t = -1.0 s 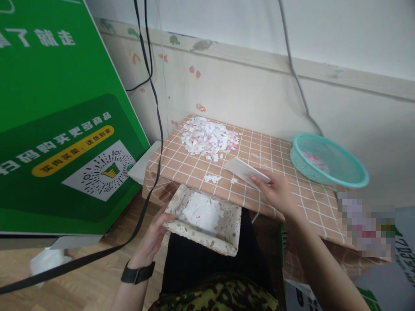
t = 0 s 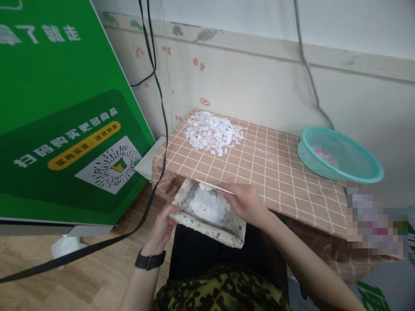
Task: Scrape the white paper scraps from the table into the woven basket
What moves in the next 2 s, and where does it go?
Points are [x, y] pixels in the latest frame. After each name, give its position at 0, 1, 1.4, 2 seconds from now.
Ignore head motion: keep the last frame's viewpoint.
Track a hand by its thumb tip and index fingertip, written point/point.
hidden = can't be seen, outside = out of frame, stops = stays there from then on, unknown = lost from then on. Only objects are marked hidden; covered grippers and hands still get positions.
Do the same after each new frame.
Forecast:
woven basket with floral lining: [209, 213] [211, 212] [222, 220] [223, 221]
white plastic scraper card: [216, 187] [239, 149] [242, 149] [233, 154]
left hand: [180, 207]/[184, 198] [179, 208]/[180, 206] [191, 213]/[194, 201] [190, 213]/[193, 205]
right hand: [223, 193]/[215, 188] [245, 146]/[245, 148] [247, 147]/[245, 148] [239, 152]/[236, 152]

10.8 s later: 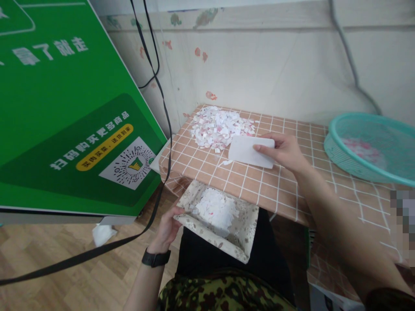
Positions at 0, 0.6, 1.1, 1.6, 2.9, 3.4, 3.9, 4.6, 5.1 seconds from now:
white plastic scraper card: [250, 151] [247, 154] [247, 156] [247, 157] [248, 159] [249, 158] [249, 157] [248, 158] [230, 165]
right hand: [255, 147]/[255, 143] [252, 151]/[250, 147] [253, 153]/[250, 149] [252, 154]/[249, 149] [254, 158]/[251, 153] [255, 156]/[252, 152] [255, 155]/[253, 151] [254, 157]/[251, 154] [238, 168]/[233, 165]

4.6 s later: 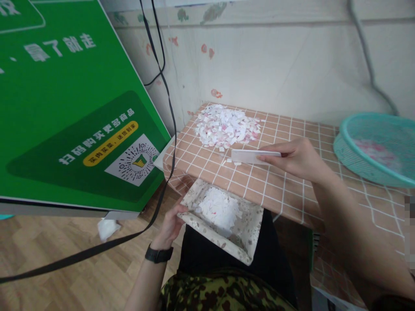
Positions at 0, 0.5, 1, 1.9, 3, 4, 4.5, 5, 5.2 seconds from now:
woven basket with floral lining: [222, 219] [226, 222] [228, 223] [232, 224] [233, 222] [231, 222] [230, 222] [228, 222] [227, 222]
white plastic scraper card: [254, 157] [235, 164] [232, 165] [240, 166] [236, 163] [253, 152] [267, 181] [250, 207] [245, 199]
left hand: [187, 208]/[193, 196] [191, 210]/[194, 207] [195, 212]/[200, 203] [202, 213]/[207, 200] [202, 213]/[207, 200] [202, 212]/[206, 198] [201, 212]/[206, 200] [195, 210]/[202, 205] [195, 210]/[198, 210]
right hand: [261, 157]/[256, 153] [243, 168]/[238, 164] [241, 171]/[236, 165] [247, 161]/[248, 156] [242, 167]/[243, 160] [262, 153]/[261, 150] [277, 183]/[271, 179] [267, 218]/[255, 209] [250, 208]/[237, 196]

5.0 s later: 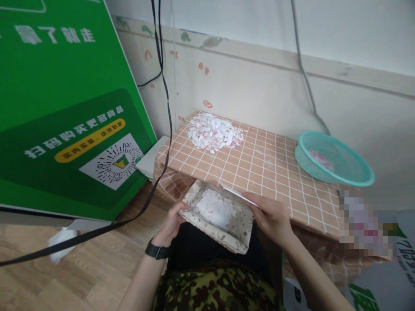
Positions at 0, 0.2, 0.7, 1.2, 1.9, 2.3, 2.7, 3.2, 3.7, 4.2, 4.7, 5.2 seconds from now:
woven basket with floral lining: [217, 216] [216, 216] [217, 216] [207, 215] [212, 217] [221, 221] [227, 226] [225, 224] [226, 225] [226, 225] [228, 226] [230, 228]
white plastic scraper card: [239, 196] [235, 189] [250, 189] [204, 181] [210, 166] [239, 163] [274, 154] [274, 154] [242, 146] [236, 139] [237, 146] [231, 146]
left hand: [187, 206]/[193, 202] [187, 206]/[189, 207] [187, 206]/[191, 199] [186, 206]/[190, 200] [187, 206]/[193, 198] [192, 208]/[197, 200] [200, 213]/[204, 202] [198, 213]/[201, 201] stops
right hand: [252, 204]/[242, 198] [239, 196]/[230, 186] [254, 196]/[249, 189] [217, 198]/[206, 187] [210, 180]/[205, 168] [245, 176]/[238, 164] [281, 154]/[279, 152] [280, 157]/[277, 153] [247, 145]/[245, 149] [241, 137]/[239, 141] [241, 141]/[241, 146] [238, 143]/[237, 149]

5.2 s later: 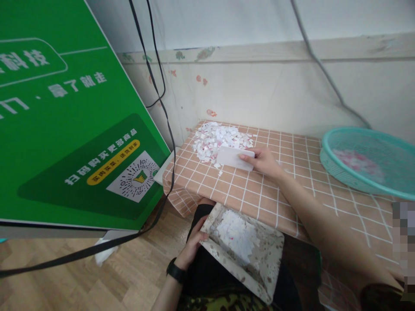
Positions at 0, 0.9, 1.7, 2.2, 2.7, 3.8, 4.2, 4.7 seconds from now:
white plastic scraper card: [235, 158] [245, 156] [234, 163] [235, 167] [236, 168] [246, 193] [223, 201] [227, 183]
right hand: [241, 155]/[243, 160] [247, 151]/[250, 152] [239, 158]/[238, 157] [239, 161]/[239, 160] [239, 163]/[237, 161] [256, 205]/[244, 192] [242, 216]/[224, 206] [242, 194]/[231, 186]

